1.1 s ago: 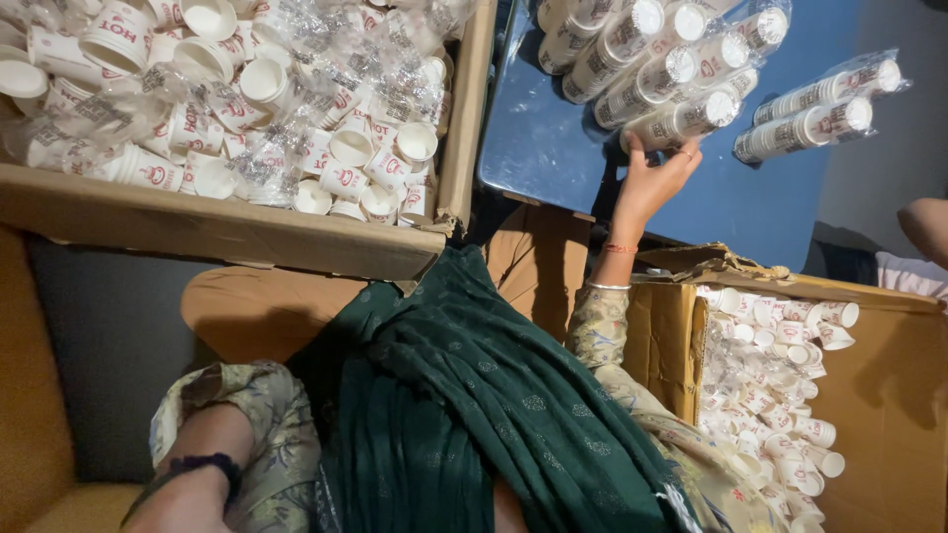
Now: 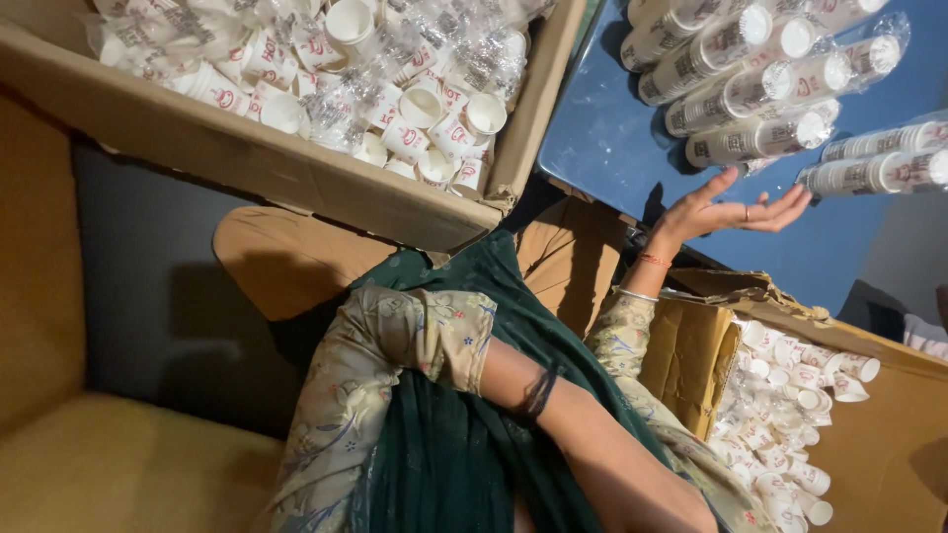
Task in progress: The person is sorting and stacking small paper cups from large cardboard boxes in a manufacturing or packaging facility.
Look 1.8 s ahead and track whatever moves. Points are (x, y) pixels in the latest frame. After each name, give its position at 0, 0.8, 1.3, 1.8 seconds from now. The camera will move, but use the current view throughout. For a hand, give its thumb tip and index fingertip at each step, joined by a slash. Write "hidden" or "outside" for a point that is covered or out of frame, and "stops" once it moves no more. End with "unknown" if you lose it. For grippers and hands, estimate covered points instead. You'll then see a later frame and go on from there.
left hand: outside (377, 268)/(393, 260) (374, 218)/(381, 208) (361, 83)/(356, 73)
right hand: (734, 166)/(799, 183) (380, 91)/(366, 91) (438, 36)/(436, 20) (462, 73)/(448, 53)

